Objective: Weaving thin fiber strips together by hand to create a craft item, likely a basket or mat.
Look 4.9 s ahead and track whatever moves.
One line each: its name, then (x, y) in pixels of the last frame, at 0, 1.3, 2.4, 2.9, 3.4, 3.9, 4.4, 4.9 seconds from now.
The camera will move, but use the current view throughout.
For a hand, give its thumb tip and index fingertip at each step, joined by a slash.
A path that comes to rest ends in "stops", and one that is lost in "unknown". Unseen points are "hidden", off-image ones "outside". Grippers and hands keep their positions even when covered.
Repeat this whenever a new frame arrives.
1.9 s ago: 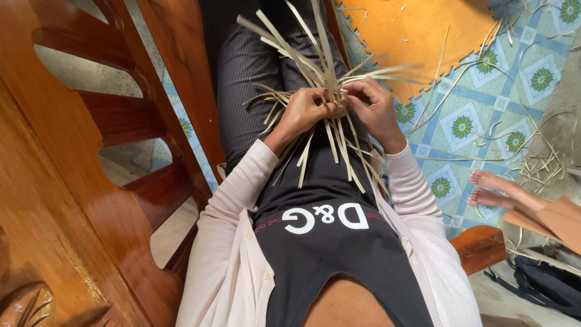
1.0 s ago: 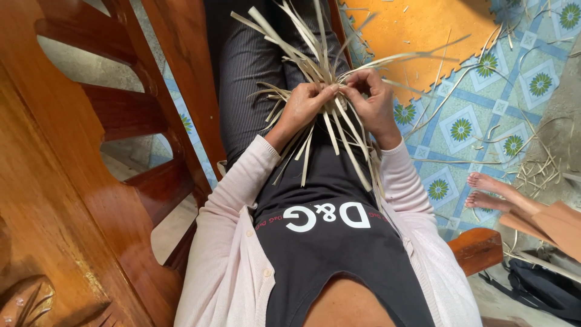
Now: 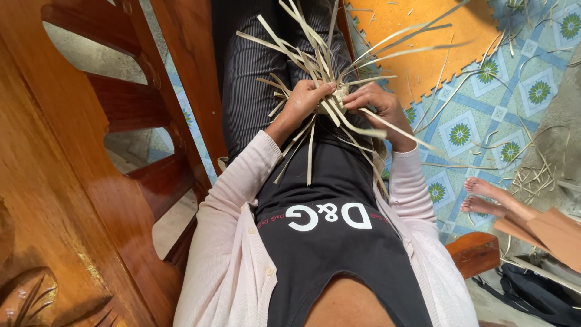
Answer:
partly woven fiber strip basket: (335, 95) (336, 92) (337, 92) (337, 92) (338, 89) (348, 81) (347, 78) (356, 79)
left hand: (336, 87)/(333, 98) (337, 95)/(337, 95) (344, 97)/(344, 100) (335, 75)/(325, 96) (345, 57)/(342, 71) (335, 54)/(324, 76) (327, 42)/(311, 58) (328, 81)/(324, 85)
right hand: (348, 108)/(345, 109) (338, 83)/(336, 74) (339, 77)/(341, 78) (342, 72)/(338, 65) (321, 103)/(316, 75) (351, 54)/(353, 53) (365, 38)/(363, 36) (369, 49)/(374, 43)

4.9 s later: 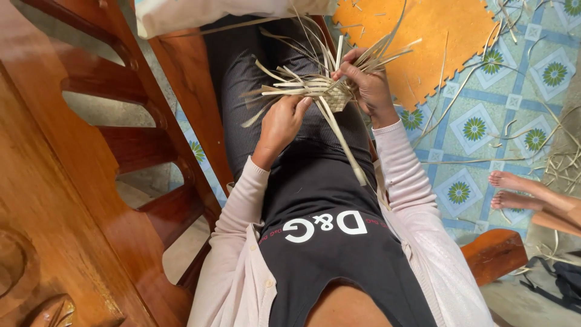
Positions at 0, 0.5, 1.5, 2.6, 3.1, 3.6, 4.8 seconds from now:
partly woven fiber strip basket: (334, 93) (331, 97) (340, 95) (337, 97) (334, 103) (330, 110) (333, 106)
left hand: (308, 99)/(307, 102) (316, 99)/(319, 98) (308, 88)/(304, 88) (317, 98)/(321, 118) (318, 102)/(317, 99) (324, 111)/(324, 110) (345, 110)/(334, 111)
right hand: (341, 64)/(344, 59) (327, 79)/(327, 74) (360, 47)/(355, 53) (333, 85)/(329, 84) (301, 136)/(307, 133) (307, 146)/(300, 144) (338, 106)/(344, 98)

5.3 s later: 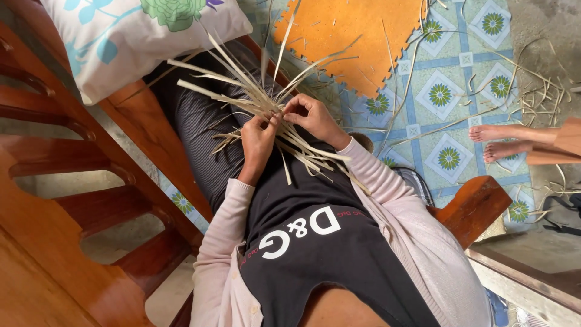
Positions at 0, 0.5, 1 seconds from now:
left hand: (280, 112)/(278, 122) (285, 120)/(280, 115) (284, 123)/(289, 118)
right hand: (281, 115)/(282, 107) (287, 121)/(282, 103) (292, 114)/(296, 95)

